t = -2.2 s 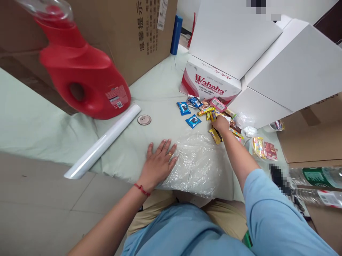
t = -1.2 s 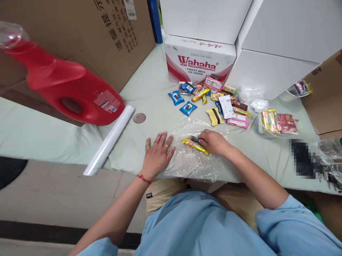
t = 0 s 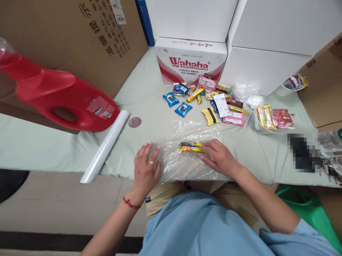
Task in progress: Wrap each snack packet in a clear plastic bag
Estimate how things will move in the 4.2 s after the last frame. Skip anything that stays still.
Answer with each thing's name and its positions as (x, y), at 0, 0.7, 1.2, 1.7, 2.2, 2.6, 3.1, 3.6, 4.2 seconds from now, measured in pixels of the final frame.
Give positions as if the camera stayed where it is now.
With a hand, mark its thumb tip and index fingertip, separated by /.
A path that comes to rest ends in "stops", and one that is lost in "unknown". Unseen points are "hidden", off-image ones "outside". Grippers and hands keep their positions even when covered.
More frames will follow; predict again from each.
clear plastic wrap sheet: (188, 153) (195, 146) (192, 144) (193, 145) (192, 151) (198, 151) (204, 151) (190, 145) (193, 141)
yellow and dark snack bar pair: (191, 147) (197, 151) (197, 151) (198, 150) (192, 151) (192, 151) (202, 151) (190, 145) (193, 141)
left hand: (159, 161)/(161, 146) (164, 151)/(165, 152) (145, 133)/(146, 127) (191, 154)/(194, 148) (156, 155)/(161, 154) (182, 150)/(180, 149) (202, 165)/(203, 148) (197, 165)/(200, 150) (181, 159)/(177, 151)
right hand: (202, 158)/(198, 150) (221, 156)/(218, 159) (214, 132)/(213, 130) (197, 131)/(193, 130) (197, 161)/(185, 158) (195, 160)/(186, 158) (219, 153)/(219, 148) (193, 145)/(192, 147) (195, 149)/(192, 145)

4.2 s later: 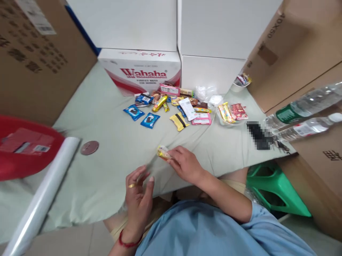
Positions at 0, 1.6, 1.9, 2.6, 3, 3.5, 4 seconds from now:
clear plastic wrap sheet: (164, 153) (231, 112) (234, 110) stops
yellow and dark snack bar pair: (164, 153) (231, 112) (234, 110) stops
clear plastic wrap sheet: hidden hidden hidden (203, 92) (214, 99) (217, 138) (189, 167)
crumpled clear plastic wad: hidden hidden hidden hidden (208, 91) (222, 120) (234, 128)
left hand: (153, 177)/(147, 169) (140, 178)/(142, 174) (140, 177)/(142, 174) (138, 179)/(141, 175) (137, 180)/(140, 176) (188, 160)/(191, 160) (187, 163)/(184, 163)
right hand: (168, 161)/(165, 157) (232, 124)/(231, 123) unknown

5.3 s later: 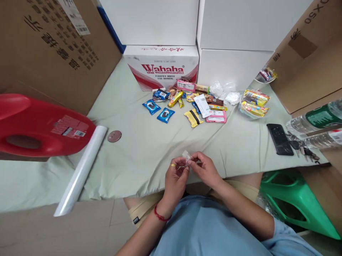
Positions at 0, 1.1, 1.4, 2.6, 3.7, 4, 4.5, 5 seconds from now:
clear plastic wrap sheet: (186, 159) (189, 162) (190, 163) (204, 159) (194, 161) (188, 158) (189, 163) (186, 166)
left hand: (190, 165)/(184, 161) (179, 161)/(179, 163) (176, 159)/(175, 161) (192, 164)/(189, 160) (175, 147)/(170, 150) (163, 148)/(158, 152) (164, 152)/(162, 154) (163, 162)/(162, 150)
right hand: (187, 161)/(189, 162) (204, 158)/(204, 163) (203, 165)/(203, 156) (216, 154)/(217, 156) (223, 155)/(224, 157) (230, 152)/(231, 155) (231, 141)/(231, 144) (205, 155)/(201, 155)

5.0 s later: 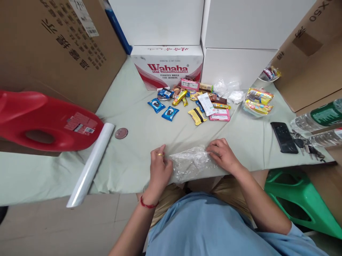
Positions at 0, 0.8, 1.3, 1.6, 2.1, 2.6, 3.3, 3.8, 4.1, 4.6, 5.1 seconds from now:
clear plastic wrap sheet: (191, 162) (194, 159) (194, 153) (198, 153) (200, 163) (199, 161) (202, 155) (199, 153) (198, 153) (197, 155) (195, 152)
left hand: (169, 158)/(167, 146) (166, 149)/(168, 152) (166, 147)/(161, 147) (190, 162)/(187, 149) (179, 169)/(176, 150) (180, 168)/(176, 150) (183, 151)/(183, 140) (178, 149)/(176, 136) stops
right hand: (209, 151)/(205, 151) (215, 148)/(213, 152) (219, 148)/(216, 151) (217, 146)/(215, 149) (218, 146)/(220, 152) (204, 135)/(204, 129) (207, 127)/(212, 129) (216, 136)/(220, 136) (224, 121)/(225, 125) (199, 100)/(198, 103) (193, 101)/(195, 97)

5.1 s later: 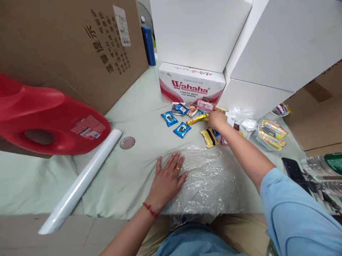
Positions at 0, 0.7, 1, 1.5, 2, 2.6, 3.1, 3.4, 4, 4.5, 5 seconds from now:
clear plastic wrap sheet: (207, 181) (209, 184) (207, 190) (204, 189) (204, 187) (203, 189) (203, 188) (202, 185) (202, 171) (203, 174) (202, 171)
pair of yellow snack bars: (198, 119) (198, 121) (202, 156) (198, 175) (203, 175) (196, 176) (203, 177) (204, 174) stops
left hand: (186, 173)/(185, 157) (186, 173)/(185, 157) (186, 173)/(185, 156) (184, 171)/(185, 156) (185, 171)/(185, 156) (186, 171)/(185, 156) (182, 171)/(182, 155) (176, 206)/(187, 184) (169, 158)/(169, 161) (203, 221)/(217, 213) (180, 171)/(193, 162)
right hand: (207, 122)/(209, 118) (204, 126)/(202, 124) (209, 162)/(205, 158) (202, 186)/(198, 166) (207, 180)/(204, 170) (200, 180)/(195, 169) (212, 185)/(207, 174) (228, 216)/(227, 195) (228, 170)/(227, 175) (219, 158)/(222, 164) (218, 160)/(220, 164)

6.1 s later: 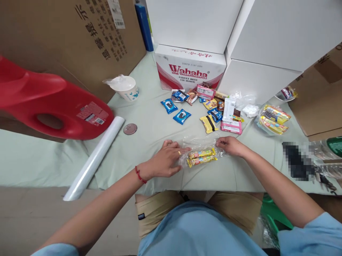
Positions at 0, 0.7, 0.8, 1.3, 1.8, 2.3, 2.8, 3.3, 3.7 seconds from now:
clear plastic wrap sheet: (200, 154) (199, 152) (199, 149) (199, 148) (194, 150) (198, 155) (206, 155) (207, 152) (197, 151)
pair of yellow snack bars: (201, 156) (201, 156) (201, 156) (201, 156) (203, 154) (190, 156) (199, 155) (202, 152) (197, 151)
left hand: (181, 167)/(191, 155) (181, 160)/(183, 157) (177, 155)/(177, 158) (164, 163)/(169, 158) (188, 164)/(198, 154) (162, 156)/(167, 152) (190, 155)/(192, 153) (200, 165)/(205, 152) (199, 165)/(205, 154)
right hand: (215, 145)/(218, 149) (215, 145)/(219, 148) (216, 146)/(219, 148) (216, 132)/(215, 130) (195, 138)/(194, 139) (196, 162)/(186, 157) (197, 164)/(188, 156) (219, 152)/(224, 145) (207, 148)/(205, 150)

